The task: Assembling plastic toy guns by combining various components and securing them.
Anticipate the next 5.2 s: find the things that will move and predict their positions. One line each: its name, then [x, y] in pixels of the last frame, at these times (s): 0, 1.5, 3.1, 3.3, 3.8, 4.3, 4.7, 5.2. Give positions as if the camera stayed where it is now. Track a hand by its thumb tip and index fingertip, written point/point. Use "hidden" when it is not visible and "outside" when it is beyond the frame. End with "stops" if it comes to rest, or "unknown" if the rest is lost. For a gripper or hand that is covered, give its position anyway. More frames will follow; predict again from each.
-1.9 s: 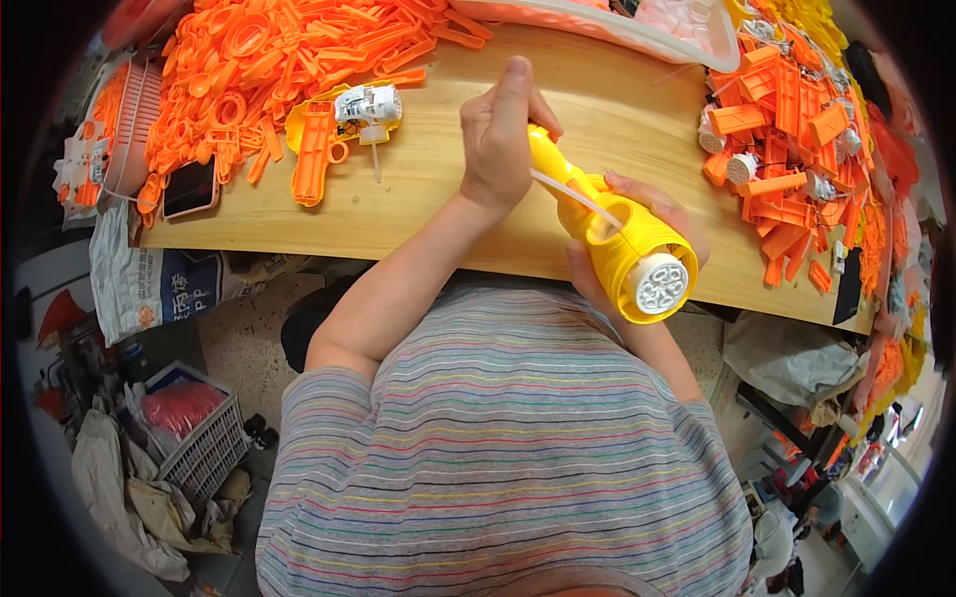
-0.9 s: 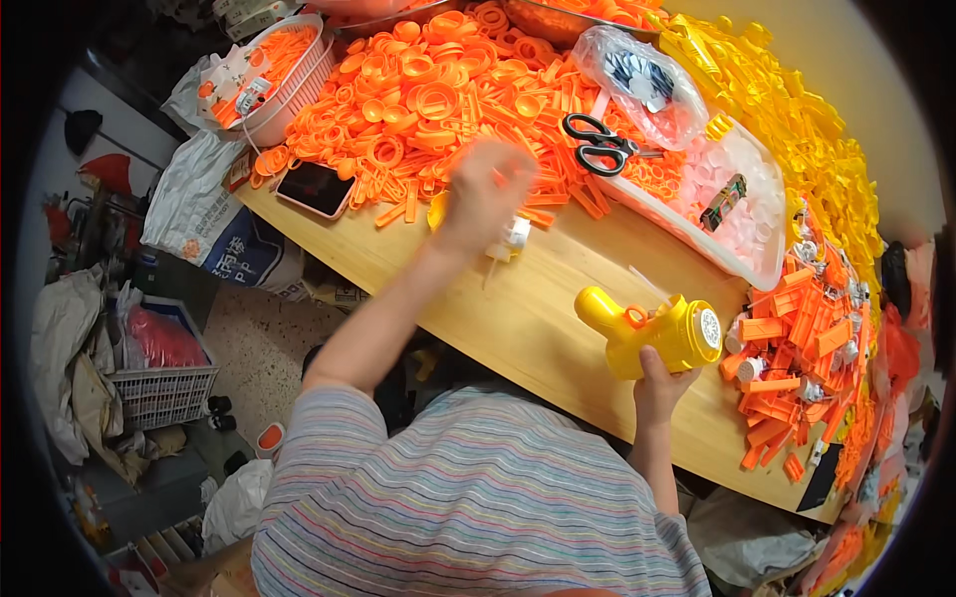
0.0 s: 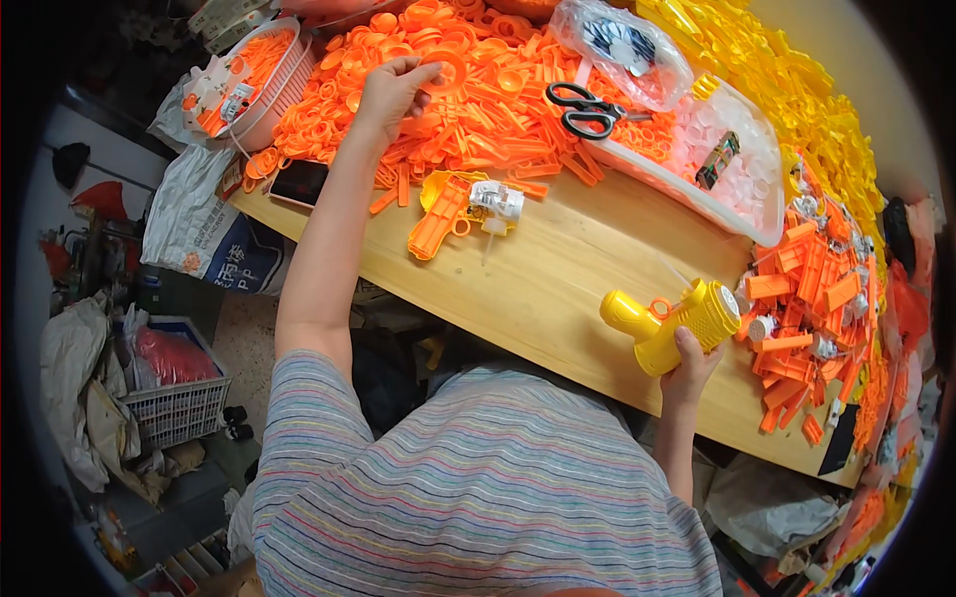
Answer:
yellow toy gun body: [675, 327] [624, 342] [584, 379] [582, 383] [617, 336] [619, 263] [615, 267] [617, 274]
large orange nozzle ring: [441, 72] [632, 283] [572, 354] [572, 358] [634, 271] hidden hidden hidden
left hand: [439, 65]/[434, 68] [624, 298]/[644, 263] [599, 336]/[631, 334] [600, 344]/[631, 344] [616, 238]/[647, 239] [582, 218]/[586, 223] [570, 193]/[585, 232] [430, 60]/[425, 45]
right hand: [682, 328]/[700, 294] [604, 350]/[617, 309] [557, 391]/[572, 346] [554, 393]/[571, 347] [615, 316]/[617, 280] [643, 278]/[609, 273] [592, 302]/[628, 235] [590, 300]/[627, 256]

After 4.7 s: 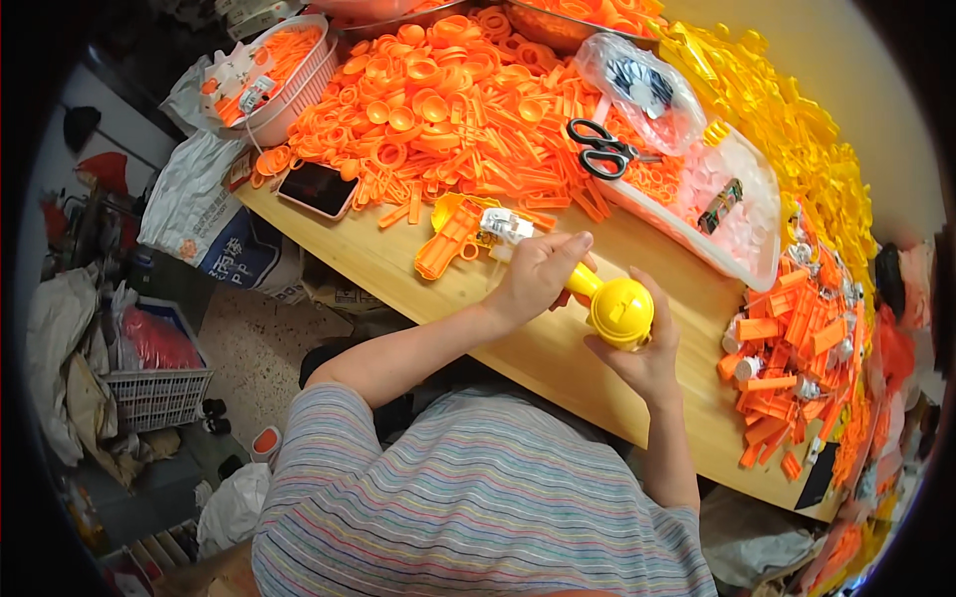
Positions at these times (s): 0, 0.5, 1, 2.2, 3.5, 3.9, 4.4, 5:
yellow toy gun body: [615, 306] [616, 311] [618, 313] [598, 319] [564, 358] [578, 324] [600, 317] [597, 336]
orange dome cap: hidden hidden [482, 72] [491, 68] hidden [587, 317] [612, 306] [631, 301]
small orange end cap: hidden hidden hidden hidden hidden hidden [530, 110] [565, 262]
left hand: [580, 232]/[589, 270] [454, 82]/[451, 65] [475, 82]/[472, 59] [499, 78]/[483, 43] [610, 317]/[600, 320] [526, 104]/[501, 102] [538, 114]/[533, 104] [580, 236]/[583, 263]
right hand: [589, 337]/[630, 276] [587, 335]/[626, 295] [587, 334]/[627, 299] [566, 338]/[613, 292] [529, 352]/[561, 323] [553, 331]/[599, 295] [575, 320]/[618, 289] [600, 316]/[612, 296]

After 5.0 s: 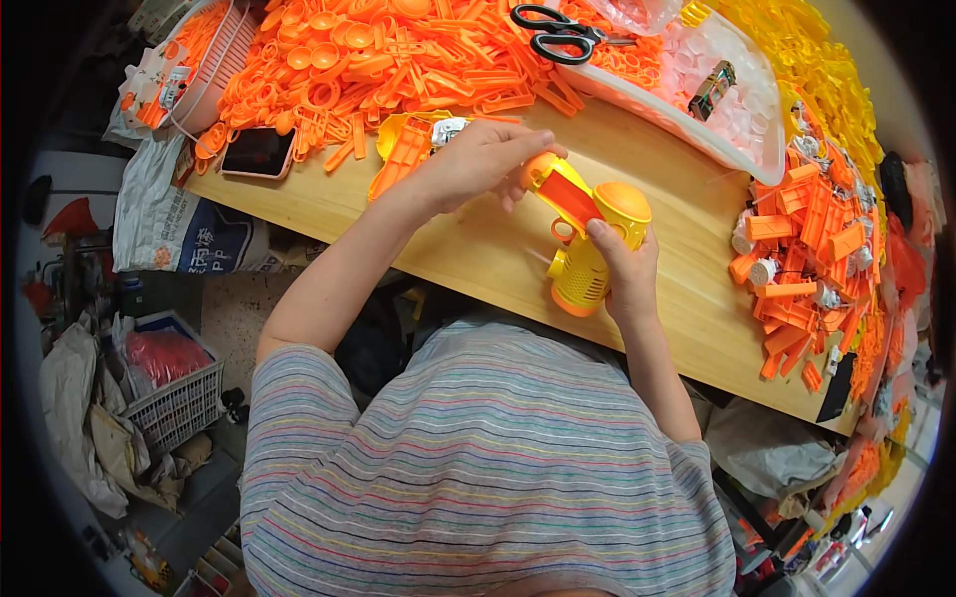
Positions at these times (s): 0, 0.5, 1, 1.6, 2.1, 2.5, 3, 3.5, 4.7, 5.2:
yellow toy gun body: [589, 246] [582, 267] [589, 275] [585, 254] [597, 252] [612, 237] [656, 232] [673, 248] [595, 271] [592, 267]
large orange nozzle ring: [574, 304] [567, 330] hidden hidden [576, 314] [584, 288] [638, 279] [658, 306] [626, 324] [619, 317]
orange dome cap: [623, 201] [608, 204] [612, 255] [618, 215] [633, 200] [649, 194] [684, 201] [694, 205] hidden hidden
small orange end cap: [538, 166] [524, 190] [512, 236] [517, 189] [555, 168] [581, 153] [627, 158] [627, 187] [515, 249] [503, 242]
left hand: [550, 133]/[559, 165] [544, 133]/[548, 161] [553, 156]/[551, 222] [536, 76]/[522, 97] [401, 34]/[384, 24] [368, 35]/[383, 15] [551, 185]/[575, 172] [549, 192]/[567, 178] [623, 241]/[660, 213] [613, 235]/[649, 203]
right hand: [588, 223]/[600, 198] [597, 225]/[571, 207] [570, 288]/[602, 231] [574, 251]/[599, 205] [632, 210]/[594, 202] [663, 217]/[613, 200] [698, 239]/[661, 215] [717, 252]/[674, 217] [644, 218]/[577, 226] [642, 206]/[568, 218]

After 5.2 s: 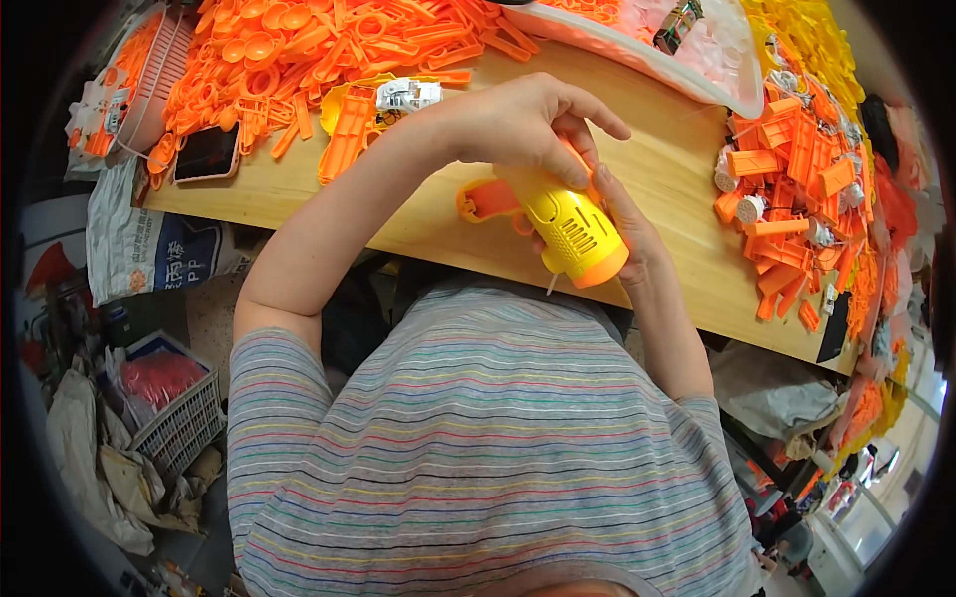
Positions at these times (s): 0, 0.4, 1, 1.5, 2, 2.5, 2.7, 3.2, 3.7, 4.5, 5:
yellow toy gun body: [565, 218] [574, 207] [573, 220] [567, 221] [560, 225] [554, 228] [556, 225] [562, 204] [612, 170] [643, 163] [636, 165]
large orange nozzle ring: [600, 269] [606, 267] [604, 271] [597, 268] [591, 273] [584, 275] [587, 273] [584, 263] [595, 240] [610, 222] [597, 223]
orange dome cap: hidden hidden hidden hidden hidden hidden hidden hidden [634, 110] [682, 121] [679, 119]
small orange end cap: [466, 203] [468, 199] [463, 192] [464, 193] [458, 194] [448, 195] [450, 188] [497, 141] [545, 99] [602, 74] [595, 72]
orange plastic strip: [580, 167] [604, 172] [607, 187] [597, 188] [588, 193] [580, 199] [582, 200] [581, 174] [654, 178] [686, 169] [680, 173]
small orange collar ring: hidden hidden hidden hidden hidden hidden hidden hidden hidden [528, 154] [581, 173]
left hand: [583, 181]/[620, 144] [600, 136]/[599, 138] [598, 177]/[599, 174] [590, 183]/[594, 170] [585, 180]/[587, 174] [576, 188]/[573, 180] [579, 187]/[578, 179] [575, 136]/[592, 114] [385, 40]/[372, 34] [521, 143]/[518, 130] [577, 169]/[590, 152]
right hand: [612, 148]/[533, 169] [622, 148]/[537, 167] [615, 146]/[537, 163] [611, 153]/[533, 171] [602, 160]/[529, 165] [590, 160]/[531, 158] [592, 165]/[528, 170] [597, 163]/[548, 152] [664, 167]/[604, 130] [678, 162]/[635, 127] [654, 166]/[622, 123]

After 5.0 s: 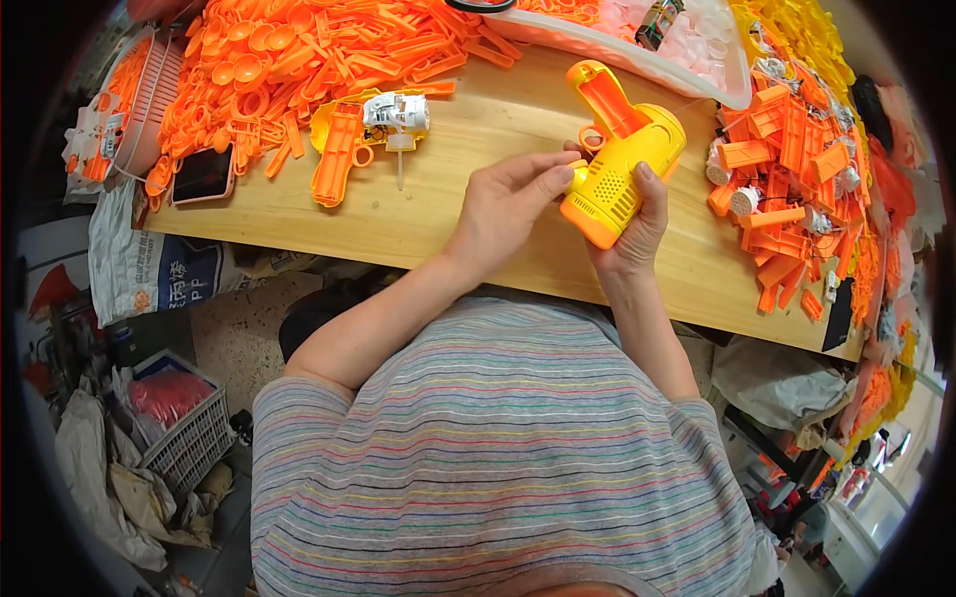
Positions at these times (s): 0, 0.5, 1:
large orange nozzle ring: [589, 225] [584, 218] [637, 241]
orange dome cap: [665, 115] [671, 110] [624, 120]
small orange end cap: [578, 73] [581, 64] [541, 134]
small orange collar ring: [569, 176] [563, 169] [601, 210]
left hand: [565, 172]/[578, 154] [607, 242]/[573, 162] [419, 158]/[411, 87]

